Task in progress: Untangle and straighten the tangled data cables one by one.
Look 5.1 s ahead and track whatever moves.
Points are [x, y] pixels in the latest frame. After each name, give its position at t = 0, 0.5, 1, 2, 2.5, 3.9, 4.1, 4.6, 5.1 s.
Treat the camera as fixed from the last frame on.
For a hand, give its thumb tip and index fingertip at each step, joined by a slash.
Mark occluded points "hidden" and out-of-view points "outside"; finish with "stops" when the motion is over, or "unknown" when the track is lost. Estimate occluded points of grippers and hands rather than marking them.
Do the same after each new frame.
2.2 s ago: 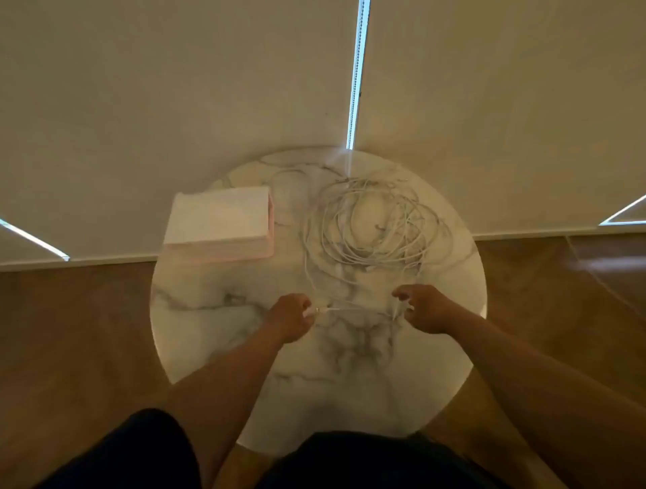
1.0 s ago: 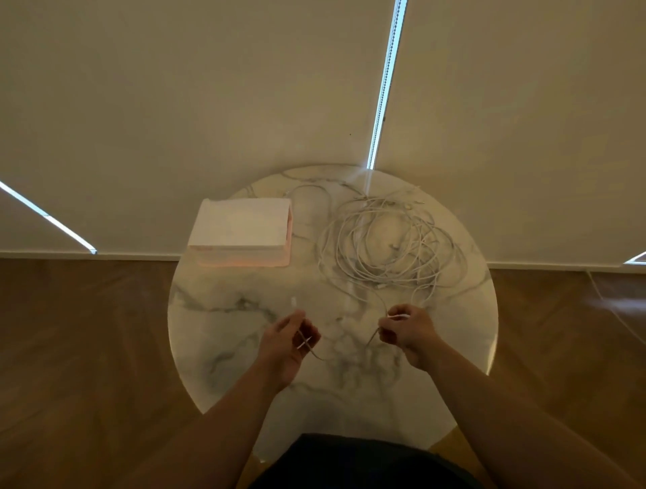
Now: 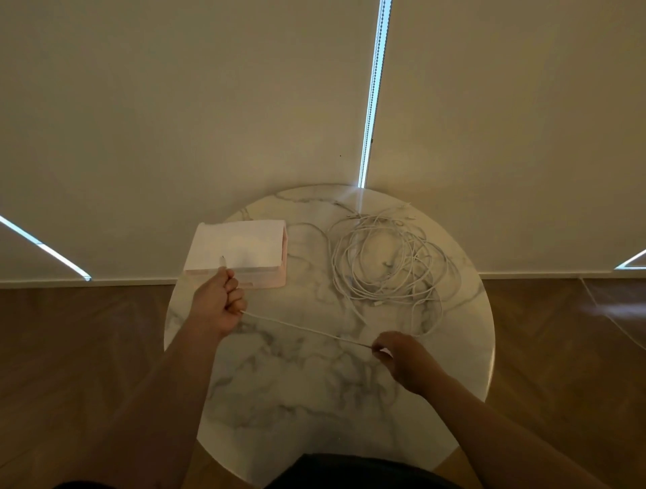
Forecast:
white data cable: [348, 341] [347, 329] [351, 380] [359, 354] [337, 353] [341, 390] [331, 371] [336, 346] [363, 355]
left hand: [226, 269]/[231, 276] [308, 295]/[315, 311] [285, 279]/[293, 293] [305, 298]/[310, 317] [315, 294]/[318, 303] [252, 266]/[262, 281] [270, 258]/[279, 271] [215, 267]/[219, 268] [198, 263]/[198, 262]
right hand: [375, 351]/[374, 354] [354, 335]/[352, 341] [376, 369]/[364, 329] [366, 354]/[368, 374] [340, 357]/[349, 377] [429, 351]/[423, 344] [337, 333]/[330, 290] [345, 347]/[370, 375] [415, 381]/[430, 398]

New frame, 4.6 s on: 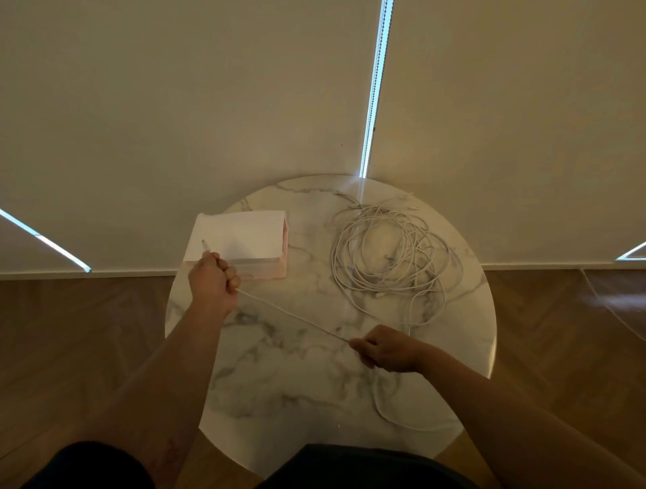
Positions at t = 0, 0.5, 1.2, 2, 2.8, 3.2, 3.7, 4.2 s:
white data cable: [338, 337] [365, 346] [349, 349] [381, 320] [363, 362] [341, 332] [347, 333] [352, 334]
left hand: [215, 258]/[220, 259] [198, 254]/[198, 253] [215, 261]/[216, 264] [186, 259]/[184, 259] [212, 279]/[220, 284] [225, 286]/[232, 291] [237, 285]/[246, 291] [242, 288]/[250, 293]
right hand: [348, 338]/[372, 366] [416, 372]/[432, 389] [364, 359]/[371, 359] [394, 336]/[392, 353] [412, 360]/[419, 360] [400, 341]/[411, 342] [400, 286]/[405, 276] [406, 234]/[407, 240]

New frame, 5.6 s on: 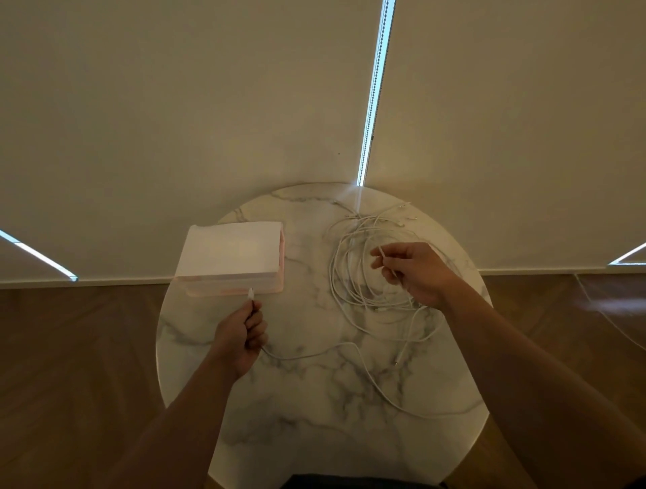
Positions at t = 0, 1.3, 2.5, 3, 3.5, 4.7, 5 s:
white data cable: [356, 350] [359, 354] [304, 346] [310, 343] [328, 349] [352, 366] [353, 362]
white data cable: [384, 277] [364, 303] [339, 312] [346, 321] [348, 353] [331, 328] [325, 332]
left hand: [252, 301]/[260, 308] [264, 304]/[283, 303] [276, 299]/[294, 306] [257, 296]/[256, 301] [187, 298]/[190, 296] [314, 314]/[316, 331] [304, 322]/[301, 339]
right hand: [382, 259]/[373, 255] [356, 271]/[346, 270] [303, 347]/[299, 351] [303, 356]/[322, 371] [363, 358]/[373, 367] [331, 325]/[327, 317] [355, 292]/[355, 296]

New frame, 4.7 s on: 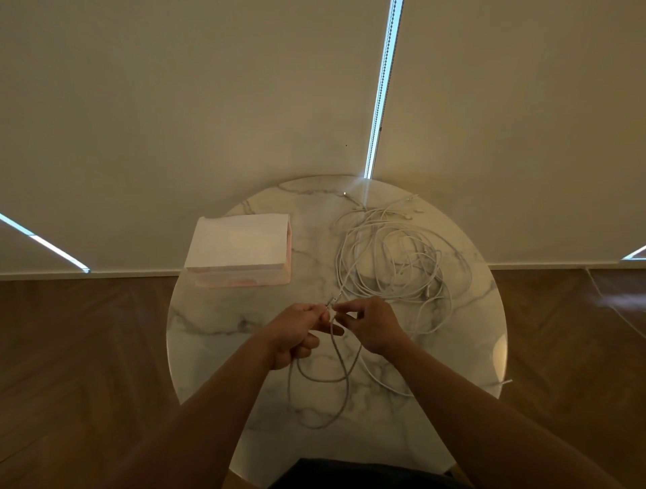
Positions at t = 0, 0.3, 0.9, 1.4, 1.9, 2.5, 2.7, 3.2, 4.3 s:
white data cable: [359, 355] [360, 351] [357, 355] [359, 359] [365, 358] [360, 351] [347, 351] [320, 341] [304, 333]
white data cable: [338, 318] [332, 322] [339, 319] [352, 320] [366, 332] [356, 334] [344, 367] [325, 342] [307, 335]
left hand: [321, 304]/[323, 320] [312, 312]/[309, 328] [304, 317]/[299, 333] [304, 319]/[299, 336] [325, 313]/[318, 331] [300, 293]/[302, 309] [294, 276]/[297, 293] [208, 268]/[207, 268] [222, 252]/[225, 251]
right hand: [338, 315]/[334, 307] [362, 283]/[362, 287] [392, 233]/[376, 232] [412, 227]/[400, 218] [466, 325]/[458, 322] [461, 336]/[481, 337] [352, 335]/[334, 303] [336, 348]/[364, 369] [307, 348]/[323, 374]

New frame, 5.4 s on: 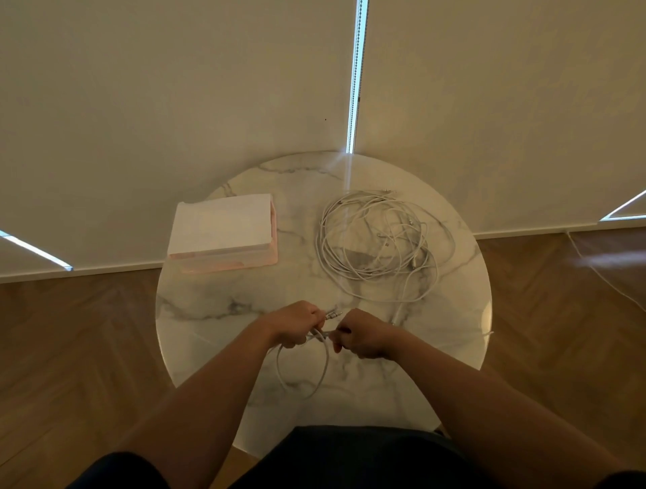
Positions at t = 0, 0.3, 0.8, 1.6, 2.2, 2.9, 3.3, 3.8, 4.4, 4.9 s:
white data cable: [325, 348] [343, 330] [338, 343] [341, 351] [309, 327] [354, 351] [365, 354] [366, 356] [330, 341] [356, 349]
white data cable: [325, 353] [349, 332] [343, 343] [356, 314] [312, 329] [349, 355] [362, 360] [365, 360] [333, 343] [356, 356]
left hand: [315, 319]/[316, 330] [270, 295]/[275, 302] [271, 276]/[273, 287] [230, 241]/[238, 251] [225, 231]/[239, 239] [261, 244]/[270, 259] [286, 255]/[300, 273] [280, 253]/[291, 270] [197, 243]/[213, 252] [233, 251]/[246, 261]
right hand: [331, 332]/[338, 350] [374, 354]/[402, 367] [432, 399]/[440, 381] [400, 388]/[393, 333] [308, 333]/[333, 354] [321, 291]/[320, 298] [288, 239]/[294, 253] [284, 228]/[289, 245] [349, 360]/[361, 372] [385, 378]/[394, 355]

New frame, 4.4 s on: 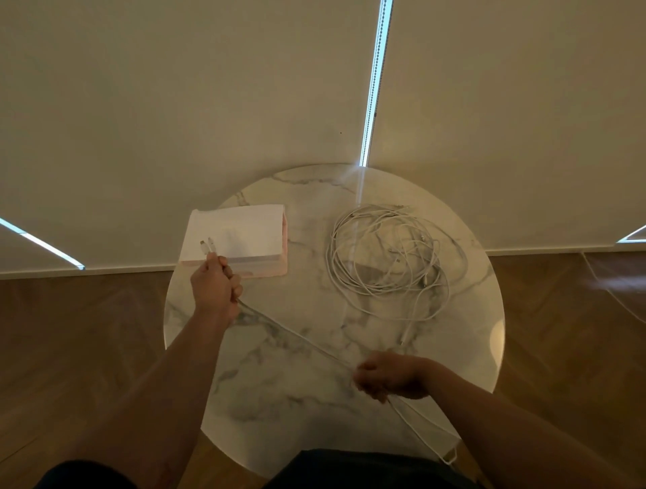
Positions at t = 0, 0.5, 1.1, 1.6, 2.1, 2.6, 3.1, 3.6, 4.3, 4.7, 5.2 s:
white data cable: [338, 359] [364, 368] [369, 362] [370, 361] [369, 366] [368, 366] [368, 367] [368, 366] [369, 365] [369, 366] [366, 373]
white data cable: [341, 361] [364, 375] [364, 375] [365, 372] [364, 378] [360, 378] [361, 380] [362, 379] [363, 377] [361, 380] [359, 386]
white data cable: hidden [384, 277] [392, 283] [385, 276] [384, 271] [386, 261] [395, 259] [405, 265] [412, 272] [388, 291] [385, 287]
left hand: [210, 252]/[226, 262] [244, 261]/[257, 272] [251, 274]/[263, 286] [259, 274]/[270, 286] [255, 278]/[266, 291] [258, 276]/[269, 289] [260, 276]/[269, 288] [260, 277]/[270, 289] [266, 273]/[277, 285] [271, 270]/[281, 278] [277, 272]/[284, 277]
right hand: [356, 379]/[368, 392] [392, 399]/[402, 375] [406, 326]/[408, 324] [364, 305]/[363, 309] [351, 296]/[344, 293] [361, 270]/[353, 268] [379, 214]/[368, 215] [377, 213]/[365, 223] [383, 209]/[366, 217] [362, 237]/[351, 241] [358, 229]/[350, 235]

